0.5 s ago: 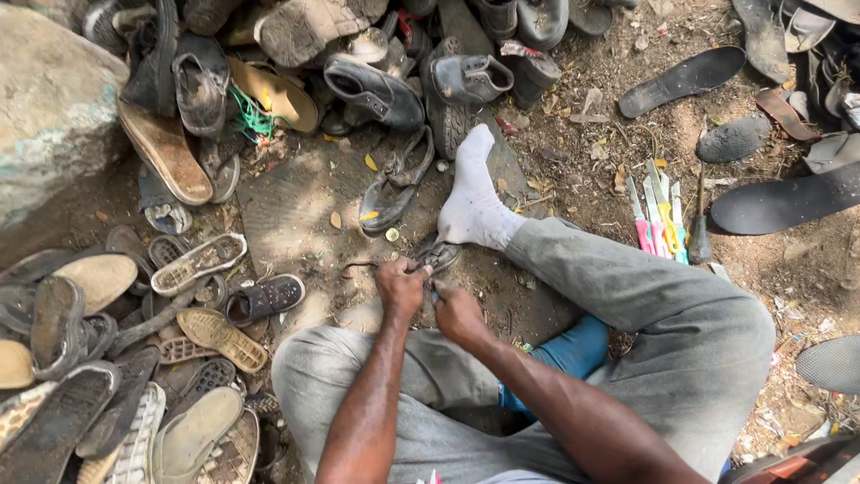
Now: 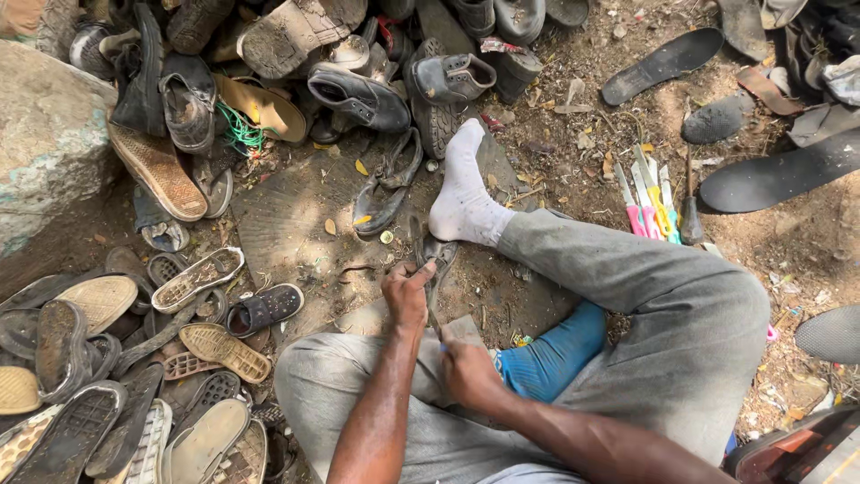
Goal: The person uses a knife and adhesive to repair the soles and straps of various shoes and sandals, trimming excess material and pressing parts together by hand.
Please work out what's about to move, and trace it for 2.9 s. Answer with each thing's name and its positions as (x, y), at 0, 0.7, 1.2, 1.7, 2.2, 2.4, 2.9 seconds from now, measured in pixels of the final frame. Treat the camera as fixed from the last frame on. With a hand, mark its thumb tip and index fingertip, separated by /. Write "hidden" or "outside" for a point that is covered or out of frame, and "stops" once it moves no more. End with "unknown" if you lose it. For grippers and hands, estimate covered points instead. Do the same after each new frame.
worn dark sandal piece with strap: (437, 257) (462, 259) (468, 263) (480, 265) (491, 269) (492, 265) (501, 261)
blue-handled knife: (439, 336) (480, 322) (488, 329) (487, 323) (495, 329) (485, 317) (480, 310)
left hand: (431, 264)/(428, 268) (486, 301)/(478, 299) (491, 281)/(489, 286) (480, 277)/(482, 276) (499, 300)/(493, 292) (501, 291)/(496, 283) (513, 275)/(507, 264)
right hand: (443, 341)/(443, 337) (474, 326)/(473, 337) (484, 336)/(484, 343) (482, 324)/(481, 336) (487, 338)/(482, 343) (478, 317)/(476, 322) (470, 308)/(467, 317)

